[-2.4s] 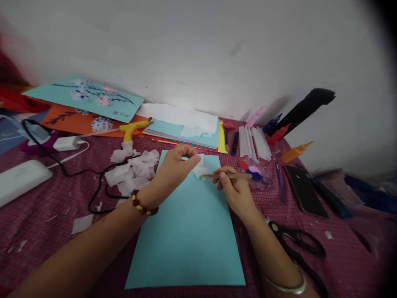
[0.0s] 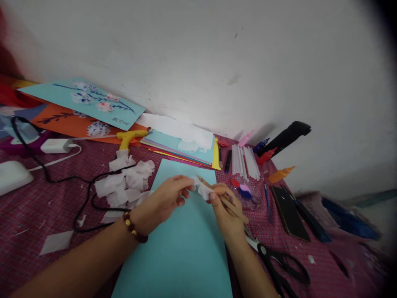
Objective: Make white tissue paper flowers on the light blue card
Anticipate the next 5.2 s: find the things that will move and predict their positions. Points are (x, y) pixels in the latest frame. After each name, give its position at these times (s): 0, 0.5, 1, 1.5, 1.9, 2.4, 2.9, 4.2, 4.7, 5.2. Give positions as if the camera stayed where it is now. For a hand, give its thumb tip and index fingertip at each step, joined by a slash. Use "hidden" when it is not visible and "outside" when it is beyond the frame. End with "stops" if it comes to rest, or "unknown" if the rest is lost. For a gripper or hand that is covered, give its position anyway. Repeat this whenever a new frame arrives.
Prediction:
wooden stick: (224, 200) (233, 193) (221, 190) (217, 186) (226, 189) (217, 188) (221, 187) (219, 186) (231, 186) (230, 188)
white tissue paper square: (202, 190) (180, 169) (184, 177) (183, 177) (182, 179) (182, 180) (195, 185) (197, 183) hidden hidden
left hand: (198, 182)/(194, 186) (182, 168)/(177, 170) (185, 174)/(181, 174) (184, 174)/(180, 175) (183, 176)/(180, 176) (182, 177)/(180, 177) (194, 186)/(192, 181) (190, 180)/(191, 181) (197, 181)/(196, 189) (64, 253)/(68, 258)
right hand: (211, 192)/(211, 201) (223, 187)/(219, 190) (211, 186)/(209, 191) (210, 182)/(208, 185) (216, 183)/(211, 190) (211, 183)/(207, 188) (214, 182)/(210, 185) (214, 182)/(210, 186) (230, 179)/(224, 185) unknown

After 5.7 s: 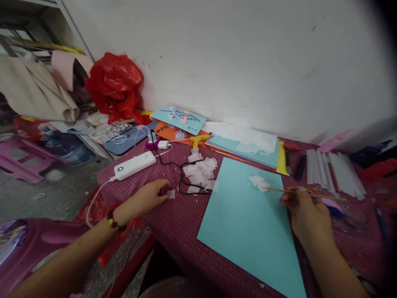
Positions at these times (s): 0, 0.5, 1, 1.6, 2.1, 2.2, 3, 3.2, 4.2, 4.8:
wooden stick: (304, 194) (302, 193) (274, 201) (279, 201) (298, 196) (287, 195) (286, 194) (288, 194) (288, 194) (291, 192)
white tissue paper square: (171, 194) (172, 193) (248, 197) (255, 198) (249, 173) (246, 173) (245, 178) (244, 177) (246, 181) (259, 181)
left hand: (166, 196)/(171, 193) (175, 196)/(172, 195) (238, 196)/(252, 184) (261, 197)/(255, 197) (249, 168)/(247, 171) (246, 171)/(245, 173) (247, 174)/(246, 176) (245, 175)/(244, 175) (246, 180)/(247, 181) (254, 181)/(255, 181)
right hand: (297, 187)/(290, 191) (291, 187)/(282, 187) (255, 201)/(261, 202) (263, 196)/(268, 200) (300, 188)/(279, 186) (284, 188)/(271, 190) (282, 185)/(274, 189) (286, 185)/(276, 189) (287, 185)/(277, 189) (291, 185)/(279, 189)

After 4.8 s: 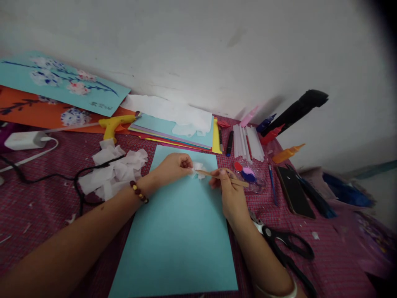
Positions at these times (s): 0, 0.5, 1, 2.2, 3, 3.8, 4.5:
white tissue paper square: hidden hidden hidden hidden (96, 191) (187, 169) (184, 172)
left hand: (191, 171)/(192, 170) (189, 170)/(191, 169) (194, 160)/(189, 167) (178, 135)/(180, 145) (86, 198)/(98, 198) (184, 168)/(184, 168) (183, 170)/(184, 171)
right hand: (222, 170)/(213, 175) (220, 174)/(211, 182) (212, 175)/(206, 183) (226, 172)/(218, 178) (218, 174)/(211, 180) (216, 179)/(214, 181) (212, 173)/(208, 175)

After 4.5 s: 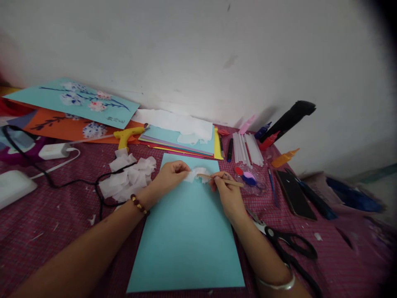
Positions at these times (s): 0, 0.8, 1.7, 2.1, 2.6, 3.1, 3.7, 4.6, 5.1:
wooden stick: (221, 180) (226, 183) (223, 178) (224, 178) (223, 182) (219, 179) (223, 182) (227, 181) (230, 181)
white tissue paper square: (190, 176) (187, 175) (194, 183) (198, 179) (200, 176) (199, 174) hidden hidden hidden
left hand: (189, 174)/(190, 175) (187, 170)/(184, 172) (192, 179)/(193, 181) (195, 175)/(197, 175) (194, 173)/(196, 174) (194, 168)/(196, 170) (191, 168)/(195, 170) (86, 202)/(89, 206) (111, 207)/(113, 211)

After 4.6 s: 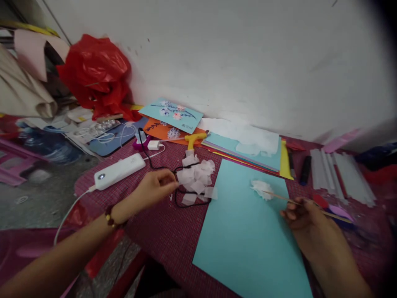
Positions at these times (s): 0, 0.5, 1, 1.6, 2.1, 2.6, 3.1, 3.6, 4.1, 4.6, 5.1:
wooden stick: (305, 207) (308, 207) (304, 206) (279, 218) (325, 210) (302, 207) (302, 204) (297, 199) (302, 199) (301, 204) (293, 205)
white tissue paper square: (189, 199) (189, 199) (191, 199) (251, 210) (268, 174) (257, 172) (254, 175) (255, 177) (264, 187) (266, 188) (262, 187)
left hand: (174, 182)/(174, 186) (185, 191)/(185, 195) (186, 198)/(185, 201) (240, 204)/(239, 207) (262, 175)/(258, 177) (249, 171)/(250, 172) (246, 174)/(246, 175) (248, 175)/(248, 176) (256, 188)/(255, 191) (257, 187)/(256, 189) (254, 179)/(255, 180)

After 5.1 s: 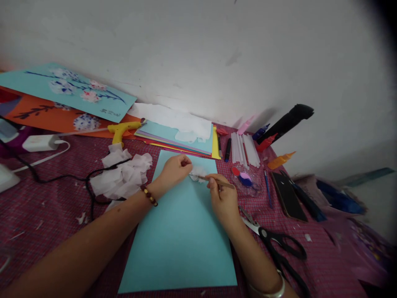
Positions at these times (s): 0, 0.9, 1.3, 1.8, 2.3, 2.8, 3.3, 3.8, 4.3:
wooden stick: (217, 182) (222, 180) (223, 176) (240, 179) (234, 180) (232, 180) (230, 180) (230, 181) (222, 181)
white tissue paper square: hidden hidden hidden (113, 212) (113, 212) (117, 212) (119, 210) (196, 170) (191, 168)
left hand: (190, 167)/(191, 167) (187, 165)/(188, 163) (187, 165)/(188, 163) (146, 162)/(145, 165) (112, 212)/(111, 209) (110, 213)/(129, 206) (106, 216)/(111, 215) (193, 171)/(189, 173) (186, 169)/(189, 163)
right hand: (212, 179)/(204, 178) (218, 175)/(210, 178) (220, 172)/(213, 173) (232, 172)/(229, 174) (228, 175)/(226, 176) (227, 175)/(221, 177) (227, 175)/(220, 177) (226, 176)/(219, 178) (217, 177)/(211, 179)

